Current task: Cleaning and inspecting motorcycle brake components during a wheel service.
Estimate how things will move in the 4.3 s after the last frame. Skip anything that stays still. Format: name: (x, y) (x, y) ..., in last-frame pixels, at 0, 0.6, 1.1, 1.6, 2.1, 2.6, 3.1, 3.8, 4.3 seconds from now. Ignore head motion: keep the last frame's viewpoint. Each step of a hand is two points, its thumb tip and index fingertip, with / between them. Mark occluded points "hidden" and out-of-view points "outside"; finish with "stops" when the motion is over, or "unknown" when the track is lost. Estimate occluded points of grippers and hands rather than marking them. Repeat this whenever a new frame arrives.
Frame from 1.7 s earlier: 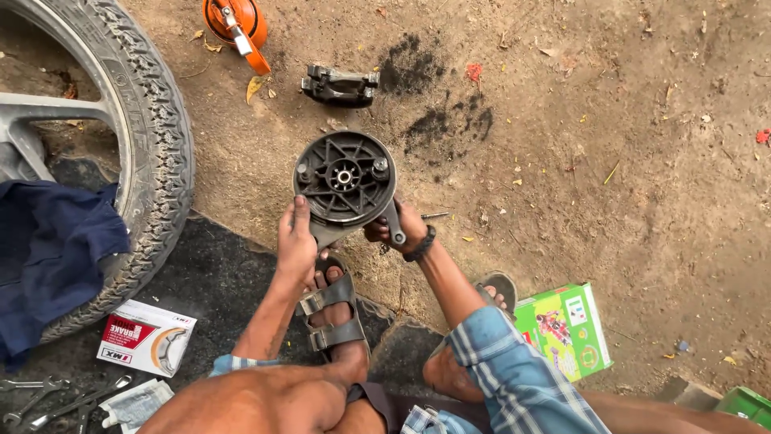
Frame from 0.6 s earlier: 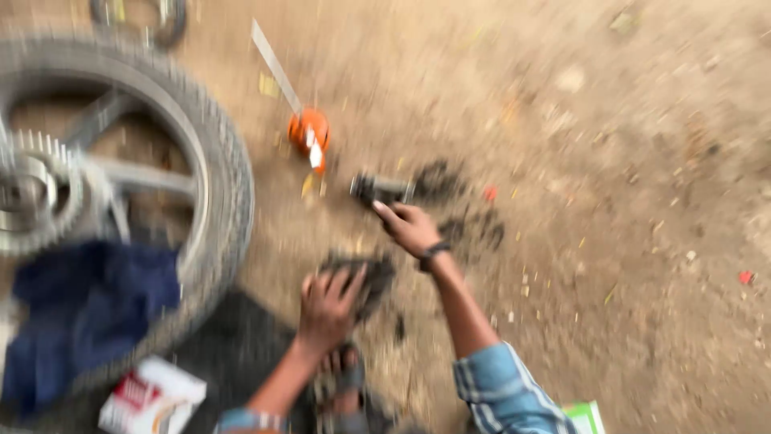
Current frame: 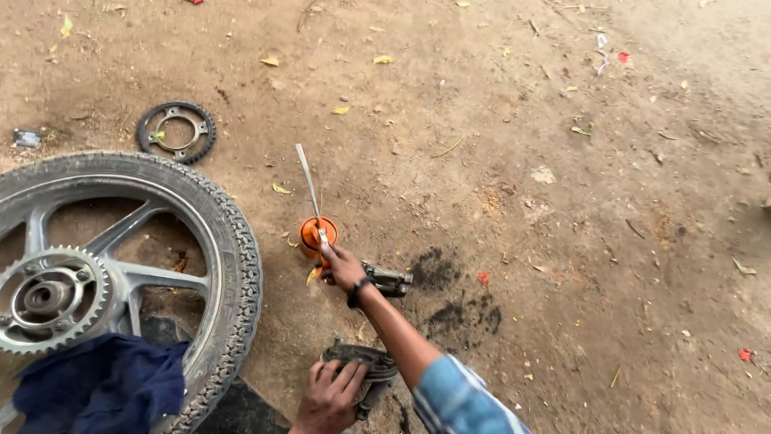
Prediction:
round dark brake backing plate with lever: (365, 365) (362, 341) (358, 354) (361, 347) (361, 346) (362, 345) (364, 346) (368, 345) (372, 333)
orange oil can with long spout: (318, 236) (386, 264) (453, 353) (473, 377) (473, 377) (472, 377) (472, 381) (503, 381) (602, 305)
left hand: (356, 389)/(359, 363) (339, 351)/(355, 338) (339, 364)/(349, 337) (343, 368)/(348, 338) (343, 363)/(350, 338) (346, 364)/(352, 338) (351, 367)/(353, 340) (352, 368)/(352, 337) (344, 354)/(360, 331)
right hand: (323, 244)/(317, 249) (395, 279)/(386, 280) (477, 370)/(470, 367) (495, 397)/(494, 387) (494, 396)/(493, 387) (495, 395)/(495, 395) (493, 397)/(498, 406) (539, 390)/(529, 389) (620, 323)/(605, 329)

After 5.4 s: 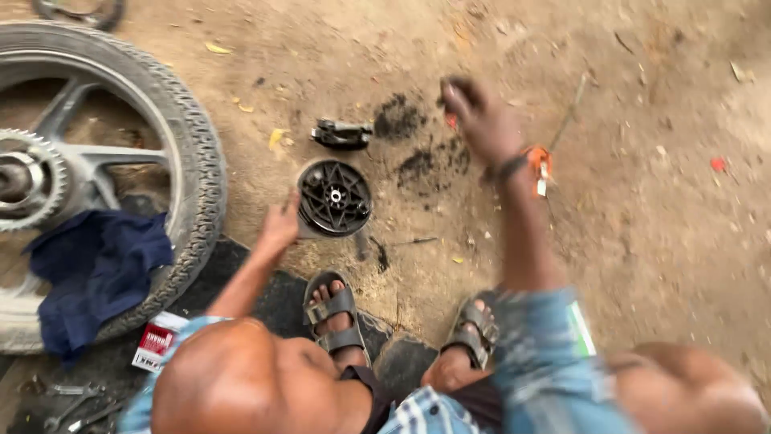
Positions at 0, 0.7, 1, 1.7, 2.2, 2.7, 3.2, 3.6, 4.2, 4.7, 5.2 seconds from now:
round dark brake backing plate with lever: (334, 198) (286, 180) (288, 175) (273, 161) (305, 151) (338, 141) (372, 131) (285, 179) (276, 192) (281, 175) (285, 163)
left hand: (295, 188)/(297, 211) (173, 210)/(241, 214) (178, 214)/(248, 216) (147, 198)/(217, 200) (290, 158)/(309, 174) (324, 159)/(344, 176) (263, 144)/(321, 140) (148, 222)/(236, 217) (138, 241)/(232, 249) (130, 229)/(227, 207) (225, 239)/(266, 212)
right hand: (448, 92)/(446, 83) (364, 246)/(350, 233) (323, 241)/(310, 218) (335, 231)/(315, 216) (267, 221)/(235, 204) (236, 209)/(230, 195) (417, 218)/(380, 200) (344, 242)/(317, 200) (361, 252)/(357, 253) (328, 224)/(311, 201) (339, 223)/(328, 218)

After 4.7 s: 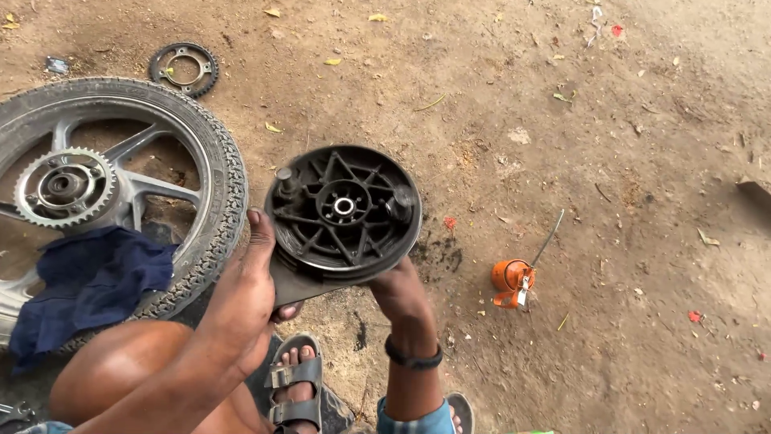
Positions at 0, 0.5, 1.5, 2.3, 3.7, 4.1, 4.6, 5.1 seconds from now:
round dark brake backing plate with lever: (343, 211) (345, 207) (318, 239) (289, 225) (280, 222) (280, 221) (281, 220) (299, 200)
orange oil can with long spout: (512, 278) (512, 278) (505, 281) (433, 273) (422, 277) (425, 278) (425, 282) (474, 265)
left hand: (248, 212)/(301, 223) (305, 236)/(328, 233) (322, 269)/(314, 264) (301, 258)/(291, 253) (298, 258)/(284, 253) (296, 258)/(283, 252) (297, 257)/(286, 252) (293, 252)/(300, 229)
right hand: (364, 260)/(353, 243) (366, 271)/(359, 264) (527, 290)/(514, 288) (470, 280)/(464, 272) (456, 286)/(449, 278) (460, 287)/(455, 280) (460, 289)/(452, 284) (515, 271)/(501, 278)

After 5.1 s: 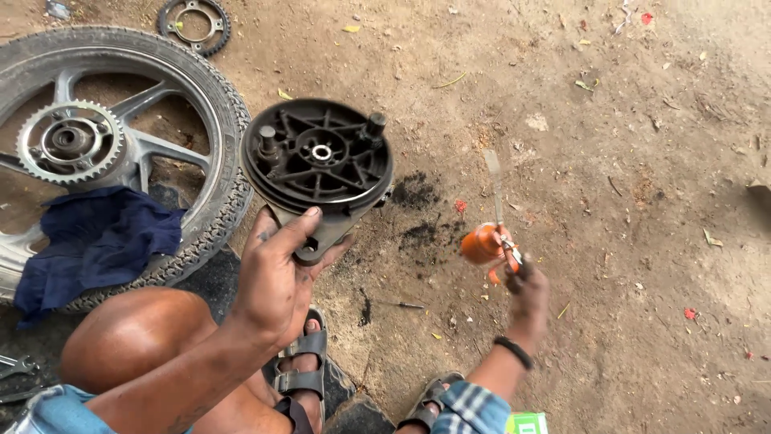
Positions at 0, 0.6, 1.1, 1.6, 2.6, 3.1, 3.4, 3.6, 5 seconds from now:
round dark brake backing plate with lever: (319, 158) (386, 156) (396, 144) (358, 191) (375, 213) (358, 204) (356, 208) (371, 212) (348, 197)
orange oil can with long spout: (485, 246) (530, 277) stops
left hand: (309, 213)/(317, 190) (313, 203)/(354, 182) (329, 191)/(348, 172) (266, 177)/(273, 191) (281, 185)/(301, 199) (267, 183)/(319, 202) (267, 185)/(314, 204) (273, 184)/(308, 201) (255, 177)/(311, 187)
right hand: (528, 255)/(512, 262) (471, 223)/(447, 222) (422, 232)/(412, 208) (432, 248)/(394, 258) (463, 252)/(407, 235) (457, 274)/(440, 296) (381, 251)/(391, 257) (468, 277)/(452, 296) (392, 257)/(377, 240)

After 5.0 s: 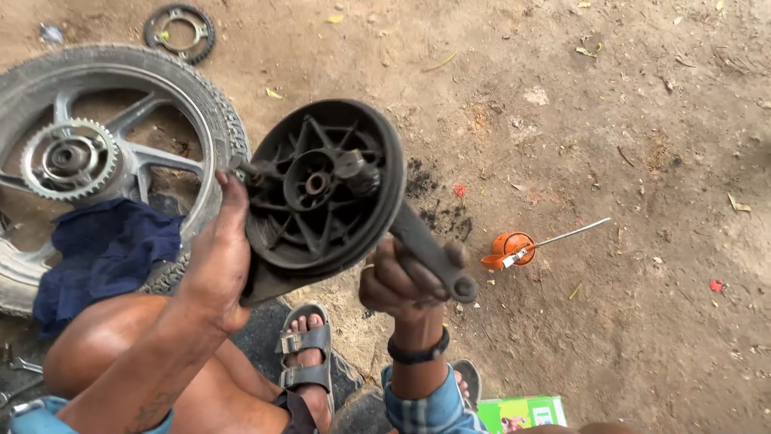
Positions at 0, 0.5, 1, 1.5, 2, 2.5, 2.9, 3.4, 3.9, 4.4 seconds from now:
round dark brake backing plate with lever: (323, 188) (317, 186) (323, 185) (338, 198) (332, 192) (325, 192) (329, 189) (351, 212) (321, 188) (332, 198)
left hand: (226, 175)/(288, 182) (221, 172)/(283, 178) (222, 171)/(270, 191) (242, 181)/(286, 202) (241, 184)/(277, 210) (236, 181)/(284, 201) (239, 178)/(286, 201) (264, 191)/(311, 216) (235, 175)/(289, 195) (248, 182)/(293, 204)
right hand: (373, 243)/(356, 227) (390, 247)/(363, 236) (378, 254)/(364, 240) (405, 261)/(381, 233) (330, 252)/(330, 221) (330, 236)/(327, 226) (356, 263)/(345, 242) (371, 219)/(382, 194) (340, 289)/(335, 280) (335, 224)/(332, 214)

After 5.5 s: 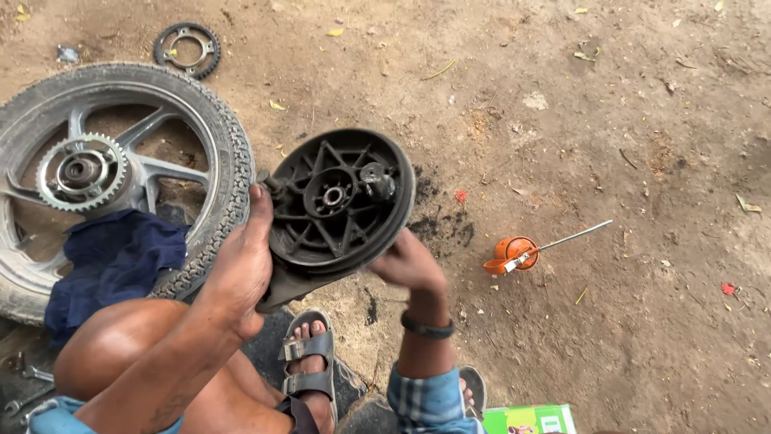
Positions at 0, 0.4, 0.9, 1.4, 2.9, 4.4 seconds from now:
round dark brake backing plate with lever: (340, 200) (344, 204) (348, 208) (335, 203) (321, 205) (321, 193)
left hand: (256, 187)/(300, 214) (260, 190)/(291, 206) (265, 200)/(292, 228) (248, 189)/(290, 218) (240, 194)/(295, 217) (263, 191)/(291, 219)
right hand: (350, 251)/(349, 228) (349, 242)/(344, 223) (360, 260)/(351, 223) (367, 251)/(349, 222) (341, 207)/(370, 168) (363, 269)/(355, 268)

